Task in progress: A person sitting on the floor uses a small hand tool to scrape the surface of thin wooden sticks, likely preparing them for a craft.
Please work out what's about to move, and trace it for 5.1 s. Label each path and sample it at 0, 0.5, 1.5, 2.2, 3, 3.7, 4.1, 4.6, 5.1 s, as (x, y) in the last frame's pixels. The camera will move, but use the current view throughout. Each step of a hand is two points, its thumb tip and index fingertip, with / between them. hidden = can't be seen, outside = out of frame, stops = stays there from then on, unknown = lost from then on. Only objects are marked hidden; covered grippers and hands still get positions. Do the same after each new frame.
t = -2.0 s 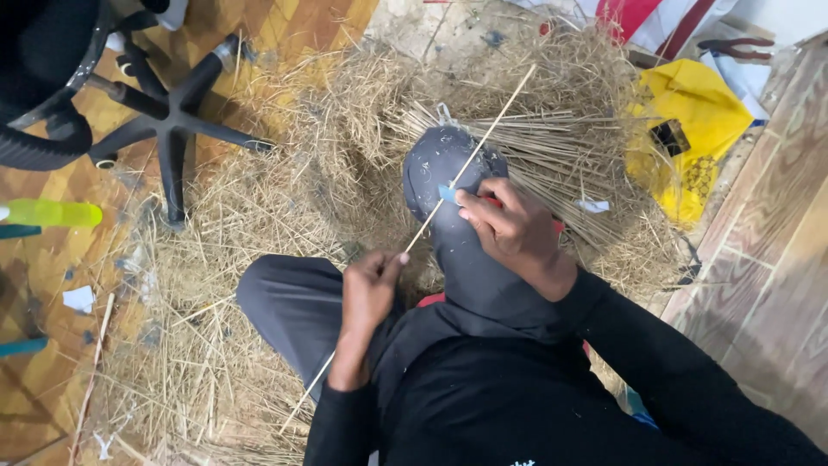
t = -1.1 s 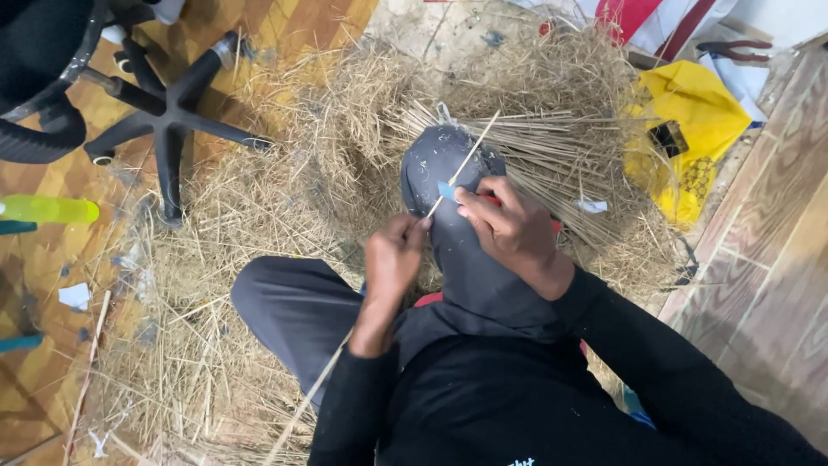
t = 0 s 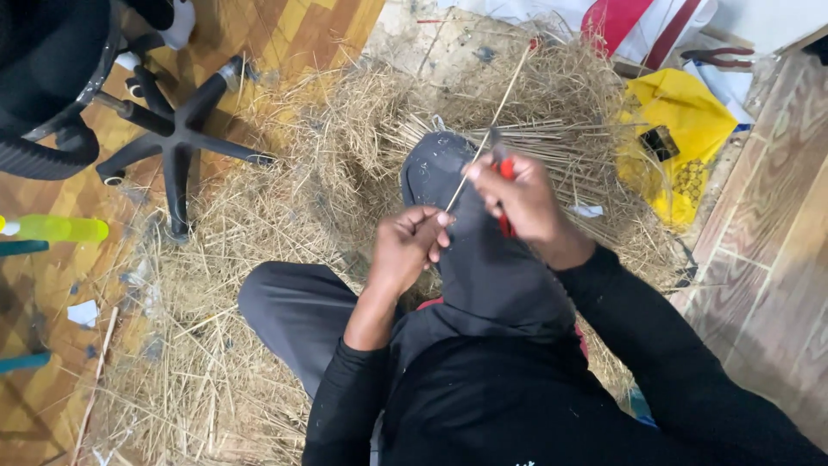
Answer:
red utility knife: (505, 181) (536, 131) (506, 208) (554, 138) (506, 202) (506, 198) (588, 124) (548, 174) (584, 146)
thin bamboo stick: (435, 233) (431, 228) (450, 204) (448, 210) (456, 192) (447, 207) (432, 229) (355, 237) (370, 213)
left hand: (442, 216)/(447, 219) (425, 238)/(429, 239) (437, 226)/(440, 228) (430, 240)/(431, 235) (426, 236)/(437, 243) (427, 239)/(435, 249) (416, 251)/(417, 247) (344, 245)/(347, 235) (299, 242)/(300, 242)
right hand: (473, 169)/(479, 172) (510, 108)/(512, 111) (468, 215)/(466, 207) (529, 120)/(527, 120) (475, 211)/(468, 201) (469, 206)/(468, 201) (559, 110)/(561, 97) (550, 168)/(529, 155) (578, 134)/(575, 131)

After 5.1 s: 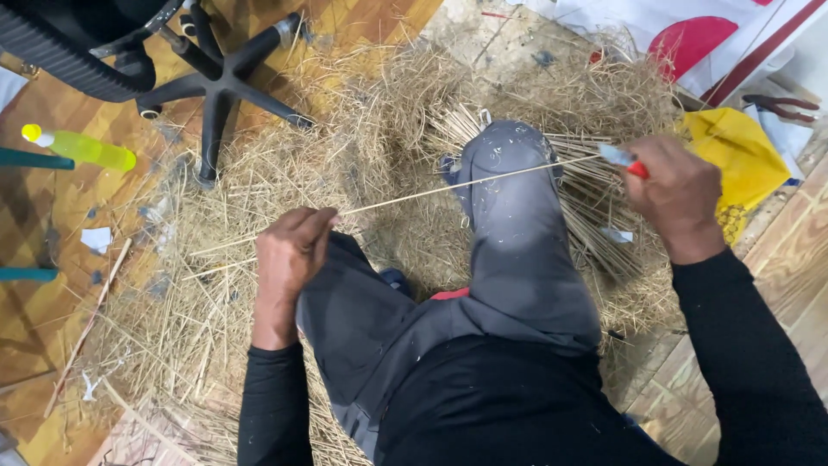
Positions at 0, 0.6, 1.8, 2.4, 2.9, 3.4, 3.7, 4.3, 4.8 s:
red utility knife: (638, 168) (686, 161) (660, 152) (651, 156) (643, 158) (719, 133) (731, 124) (554, 227) (536, 222)
thin bamboo stick: (408, 198) (441, 180) (432, 116) (429, 111) (427, 112) (467, 186) (484, 193) (539, 155) (551, 153)
left hand: (332, 214)/(332, 214) (241, 227)/(236, 223) (253, 232)/(255, 237) (253, 232)/(256, 237) (254, 231)/(261, 245) (319, 238)/(314, 233) (406, 232)/(409, 228) (473, 241)/(479, 243) (484, 240)/(490, 239)
right hand: (633, 155)/(631, 151) (683, 138)/(677, 136) (666, 135)/(653, 124) (658, 143)/(646, 134) (650, 143)/(636, 136) (696, 102)/(701, 105) (704, 87)/(738, 57) (518, 222)/(515, 215) (503, 224)/(506, 228)

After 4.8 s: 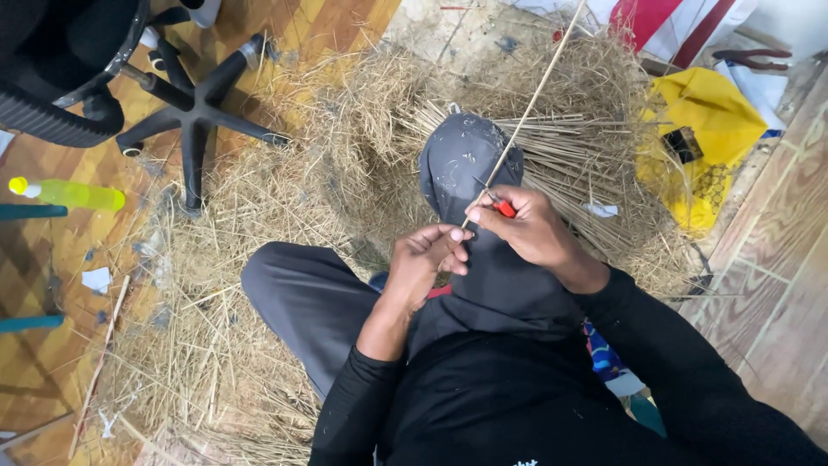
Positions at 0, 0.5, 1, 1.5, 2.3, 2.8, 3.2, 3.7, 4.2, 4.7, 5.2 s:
red utility knife: (507, 208) (510, 216) (514, 203) (502, 207) (501, 206) (522, 166) (524, 178) (525, 186) (515, 188) (524, 175) (502, 210)
thin bamboo stick: (512, 138) (486, 121) (485, 123) (465, 159) (472, 148) (471, 153) (467, 180) (471, 171) (462, 180) (459, 187) (477, 152)
left hand: (460, 233)/(467, 232) (447, 221)/(452, 223) (449, 230)/(456, 230) (442, 236)/(449, 237) (447, 237)/(453, 240) (446, 241)/(452, 246) (445, 245)/(453, 249) (448, 247)/(455, 249) (441, 248)/(451, 251) (440, 250)/(450, 254) (448, 244)/(450, 247)
right hand: (475, 215)/(479, 219) (479, 221)/(474, 220) (481, 214)/(482, 215) (471, 218)/(464, 216) (472, 223)/(475, 222) (484, 177)/(488, 175) (477, 188)/(487, 190) (481, 194)/(490, 195) (465, 198)/(479, 186) (481, 169)/(488, 177) (472, 219)/(459, 215)

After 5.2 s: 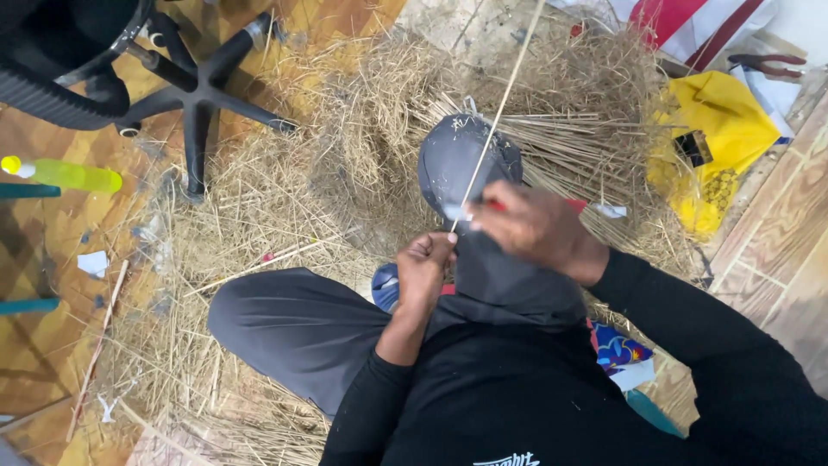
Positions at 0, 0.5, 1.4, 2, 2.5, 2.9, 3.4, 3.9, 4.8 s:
red utility knife: (511, 207) (573, 137) (574, 132) (521, 196) (526, 184) (524, 185) (514, 188) (522, 182) (513, 195)
thin bamboo stick: (486, 145) (481, 163) (484, 162) (483, 152) (481, 148) (478, 158) (476, 163) (470, 152) (477, 145)
left hand: (453, 238)/(455, 241) (448, 252)/(448, 255) (456, 227)/(459, 232) (450, 234)/(454, 238) (450, 234)/(457, 235) (460, 213)/(465, 214) (449, 222)/(456, 226) (447, 221)/(454, 227) (453, 217)/(461, 224)
right hand: (480, 215)/(466, 211) (534, 128)/(533, 116) (542, 124)/(535, 113) (488, 206)/(477, 197) (484, 199)/(476, 193) (490, 196)/(481, 191) (482, 197)/(470, 188) (487, 192)/(478, 187) (479, 205)/(474, 202)

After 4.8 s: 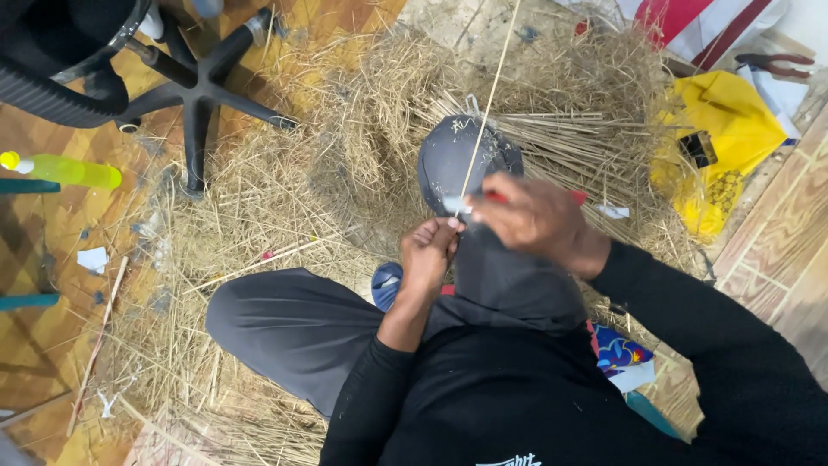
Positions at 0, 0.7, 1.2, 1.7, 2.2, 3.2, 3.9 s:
thin bamboo stick: (476, 150) (475, 156) (467, 180) (472, 153) (473, 149) (472, 142) (471, 158)
left hand: (453, 222)/(460, 229) (450, 231)/(458, 233) (440, 248)/(447, 255) (446, 230)/(453, 236) (446, 218)/(455, 222) (444, 218)/(455, 221) (439, 232)/(447, 244)
right hand: (478, 211)/(473, 208) (481, 207)/(469, 200) (479, 199)/(466, 191) (474, 199)/(463, 188) (475, 201)/(463, 192) (472, 207)/(461, 202) (477, 192)/(468, 184)

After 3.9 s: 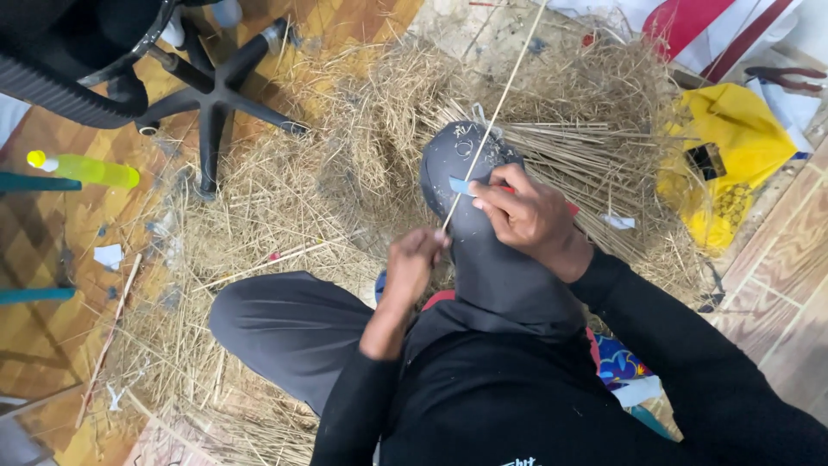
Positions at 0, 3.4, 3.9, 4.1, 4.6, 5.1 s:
red utility knife: (512, 195) (550, 156) (555, 189) (553, 186) (528, 169) (587, 152)
thin bamboo stick: hidden hidden hidden hidden (481, 136) (559, 27)
right hand: (478, 198)/(470, 191) (520, 147)/(514, 144) (550, 193)/(554, 195) (552, 187)/(556, 191) (521, 177)/(529, 177) (564, 157)/(570, 157)

